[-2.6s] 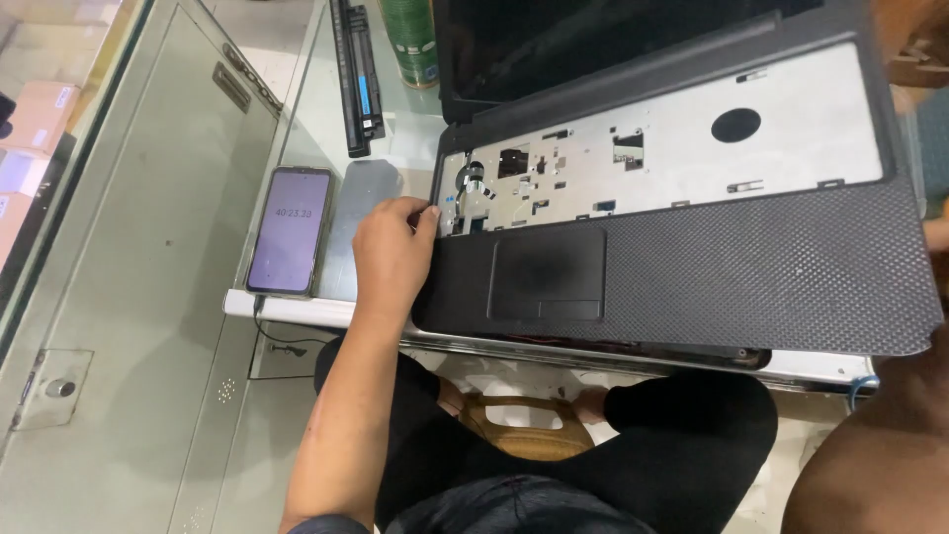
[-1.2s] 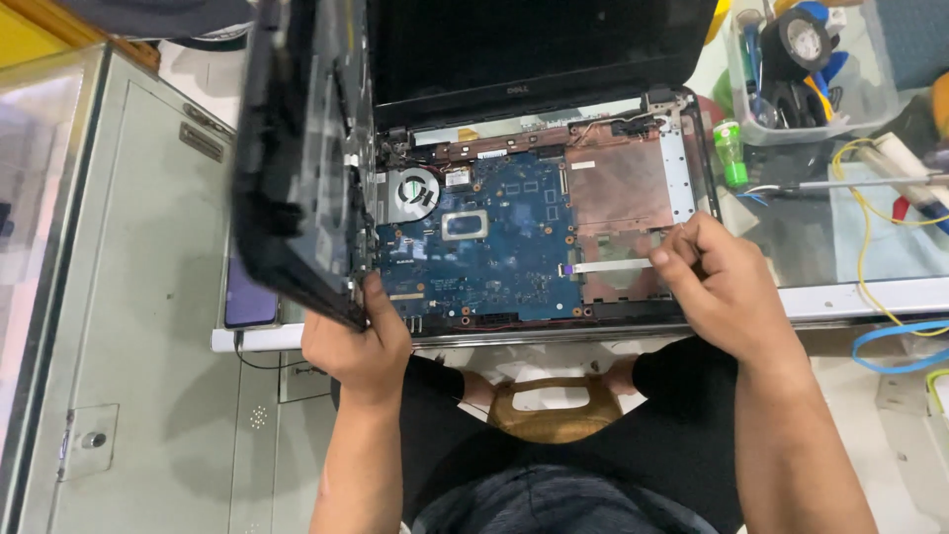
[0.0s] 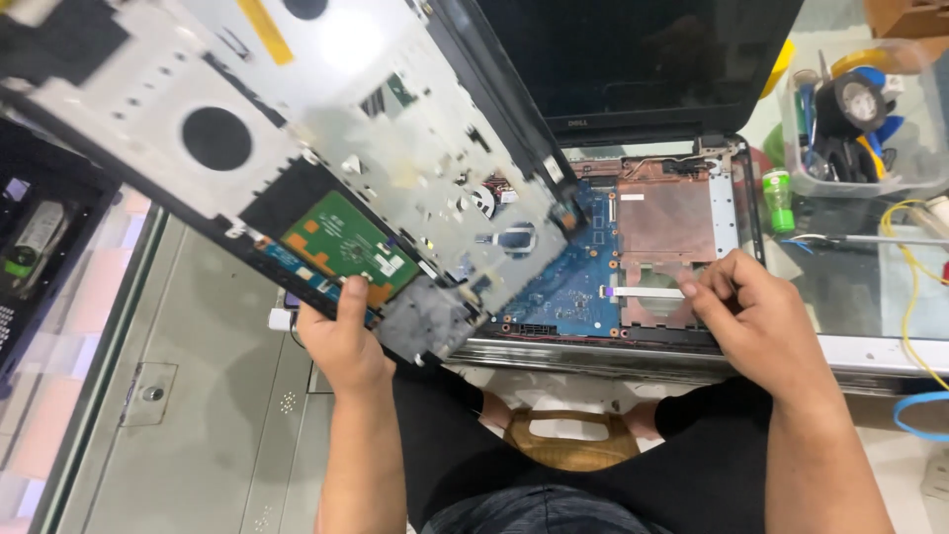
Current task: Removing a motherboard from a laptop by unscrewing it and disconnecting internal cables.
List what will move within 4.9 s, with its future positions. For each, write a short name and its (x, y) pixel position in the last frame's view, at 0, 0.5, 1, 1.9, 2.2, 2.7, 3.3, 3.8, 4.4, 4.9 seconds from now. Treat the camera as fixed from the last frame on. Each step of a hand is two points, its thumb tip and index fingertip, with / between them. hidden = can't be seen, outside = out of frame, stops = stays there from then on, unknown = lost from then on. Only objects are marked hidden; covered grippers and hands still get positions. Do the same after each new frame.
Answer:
black laptop palmrest cover with touchpad: (297, 148) (373, 188) (309, 185) (585, 257) (591, 253) (591, 253) (601, 253) (600, 231) (592, 218) (604, 257)
flat metal pry tool: hidden (777, 254) (851, 270) (823, 252) (819, 245) (811, 259) (808, 270) (857, 270) (832, 250) (853, 243)
left hand: (357, 279)/(347, 268) (327, 297)/(315, 266) (305, 310)/(258, 289) (518, 308)/(549, 298) (548, 346)/(555, 305) (441, 288)/(420, 266) (433, 285)/(429, 271) (412, 283)/(401, 272) (417, 272)/(410, 248) (434, 298)/(458, 283)
right hand: (693, 286)/(736, 305) (757, 270)/(766, 299) (826, 287)/(797, 270) (782, 277)/(791, 228) (785, 271)/(791, 231) (775, 269)/(780, 237) (790, 288)/(807, 236) (822, 274)/(847, 222) (803, 257)/(803, 224) (813, 258)/(814, 227)

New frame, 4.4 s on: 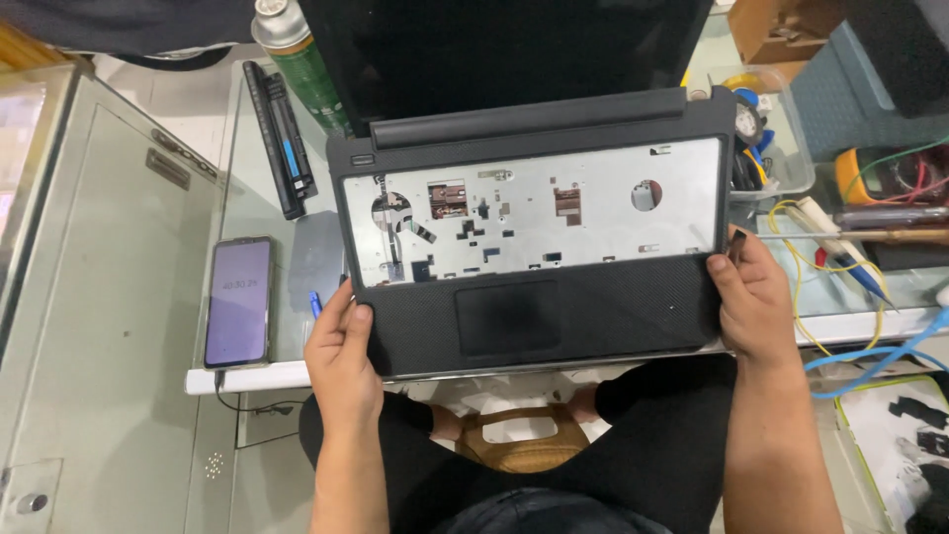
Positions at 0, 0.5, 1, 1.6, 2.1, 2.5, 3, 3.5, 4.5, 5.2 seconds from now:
black laptop palmrest cover with touchpad: (534, 234) (531, 279) (510, 267) (24, 327) (117, 345) (158, 323) (228, 303) (246, 297) (479, 230) (479, 230)
flat metal pry tool: (735, 246) (756, 234) (771, 228) (765, 226) (759, 225) (762, 223) hidden hidden (558, 438) (578, 431)
left hand: (362, 308)/(349, 281) (386, 335)/(407, 313) (333, 367)/(351, 339) (21, 511)/outside (121, 470)/(106, 439) (187, 429)/(168, 401) (237, 400)/(216, 374) (244, 408)/(247, 385) (565, 457)/(569, 428) (492, 436)/(487, 418)
right hand: (715, 254)/(710, 224) (720, 253)/(717, 225) (730, 252)/(726, 230) (743, 230)/(705, 233) (737, 240)/(705, 249) (739, 239)/(707, 250) (743, 236)/(712, 246) (748, 246)/(714, 252) (575, 450)/(554, 448) (687, 297)/(676, 273)

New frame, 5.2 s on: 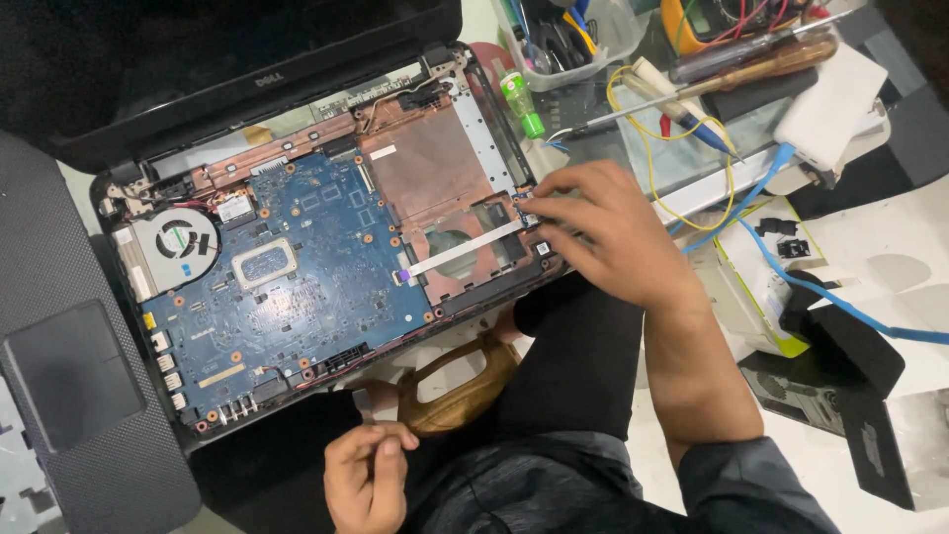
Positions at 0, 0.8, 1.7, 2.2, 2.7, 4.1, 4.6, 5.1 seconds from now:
flat metal pry tool: (473, 412) (497, 393) (566, 239) (596, 171) stops
left hand: (390, 446)/(377, 430) (479, 418)/(455, 429) (447, 400)/(446, 380) (418, 387)/(420, 377) (434, 405)/(439, 382) (416, 380)/(422, 378) (413, 381)/(422, 378) (421, 381)/(428, 379)
right hand: (541, 231)/(523, 208) (503, 413)/(493, 404) (597, 172)/(551, 165) (601, 345)/(580, 331) (462, 402)/(441, 392) (498, 412)/(491, 412) (640, 66)/(619, 58) (600, 129)/(601, 124)

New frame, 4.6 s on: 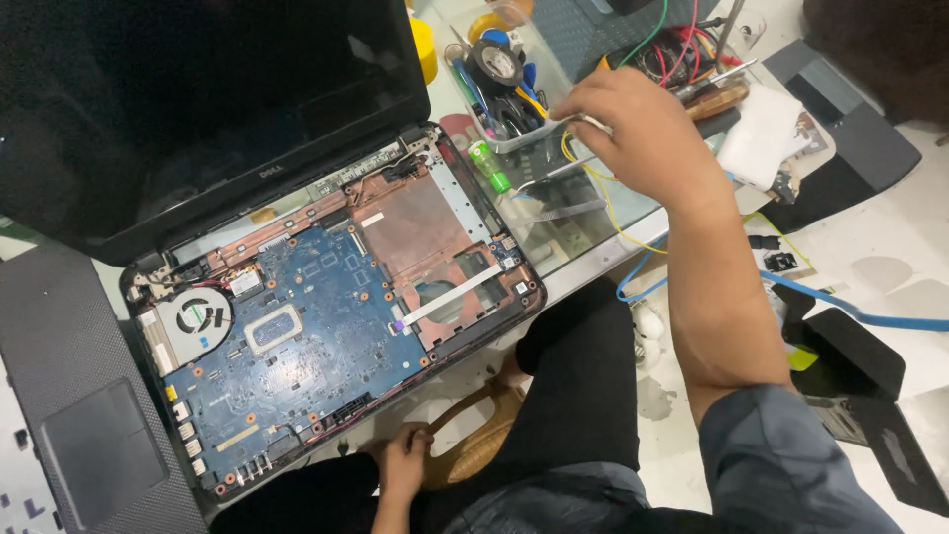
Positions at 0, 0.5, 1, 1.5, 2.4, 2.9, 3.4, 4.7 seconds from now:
black laptop palmrest cover with touchpad: (67, 415) (67, 415) (67, 415) (67, 415) (41, 481) outside hidden (298, 522)
left hand: (421, 432)/(429, 428) (428, 431)/(435, 429) (426, 433)/(435, 430) (432, 435)/(438, 434) outside outside unknown
right hand: (574, 126)/(557, 122) (556, 178)/(556, 174) (585, 173)/(572, 163) (567, 239)/(555, 224) (470, 486)/(456, 491) (466, 504)/(457, 514) outside (431, 452)/(408, 441)

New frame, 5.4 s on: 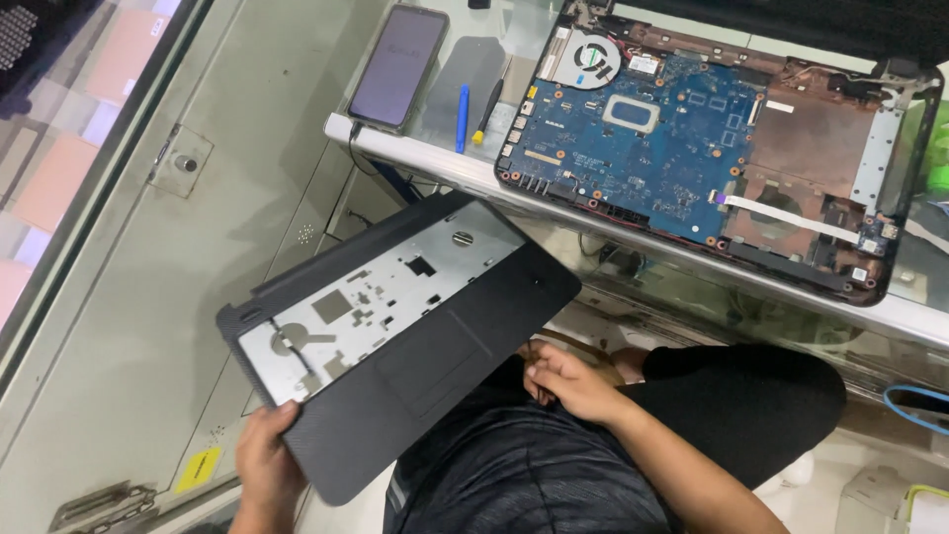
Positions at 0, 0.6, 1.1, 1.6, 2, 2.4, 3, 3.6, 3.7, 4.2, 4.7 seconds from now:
black laptop palmrest cover with touchpad: (400, 338) (476, 273) (494, 248) hidden hidden hidden hidden hidden hidden hidden hidden
blue plastic pry tool: (461, 119) (461, 119) (461, 119) (461, 119) (461, 119) (469, 115) (491, 46) outside outside outside outside
left hand: (294, 408)/(311, 398) (454, 319)/(477, 354) (513, 260)/(495, 295) (527, 220)/(543, 215) (528, 226)/(528, 241) (464, 109)/(457, 92) (492, 64)/(510, 11) outside outside outside outside
right hand: (529, 369)/(508, 357) (551, 419)/(513, 411) (549, 389)/(521, 382) (562, 343)/(553, 343) (566, 343)/(558, 351) (591, 344)/(579, 342) (727, 334)/(703, 311) (834, 64)/(815, 47) (827, 75)/(807, 51) (832, 89)/(821, 59) (842, 88)/(835, 50)

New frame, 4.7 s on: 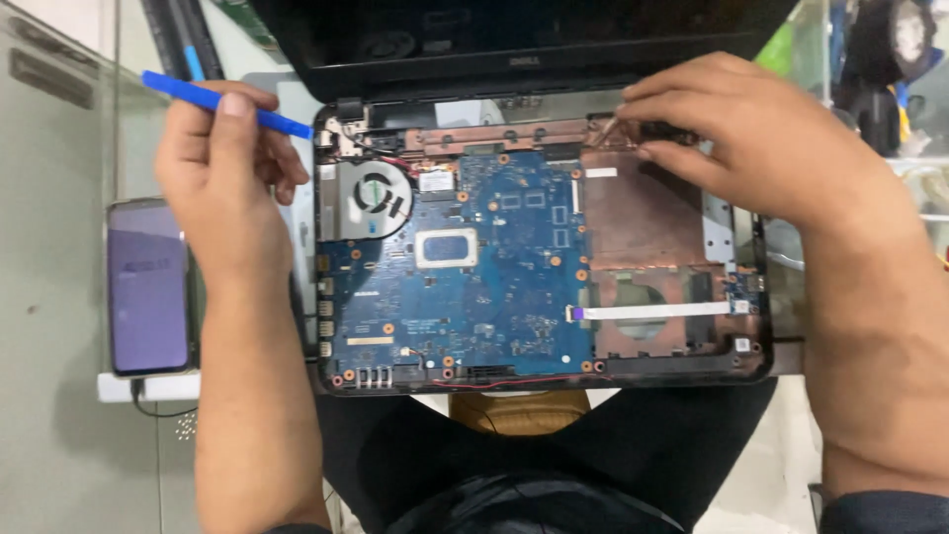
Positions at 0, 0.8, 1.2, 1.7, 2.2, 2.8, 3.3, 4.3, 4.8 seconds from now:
blue plastic pry tool: (227, 105) (537, 296) (545, 316) (616, 301) (639, 270) (402, 338) (398, 336) (157, 101) (184, 118)
white ribbon cable with purple tab: (652, 311) (652, 311) (652, 311) (652, 311) (652, 311) (584, 313) (638, 249) (653, 312) (653, 312)
left hand: (245, 100)/(267, 112) (578, 312)/(583, 307) (585, 330)/(578, 324) (592, 306)/(624, 302) (666, 299)/(630, 297) (419, 349)/(435, 327) (411, 345)/(426, 327) (66, 68)/(167, 90) (84, 90)/(183, 105)
right hand: (649, 156)/(627, 111) (629, 171)/(609, 125) (629, 171)/(610, 125) (639, 156)/(611, 121) (638, 155)/(611, 122) (584, 337)/(597, 303) (634, 264)/(655, 251) (617, 232)/(595, 221) (600, 231)/(567, 192)

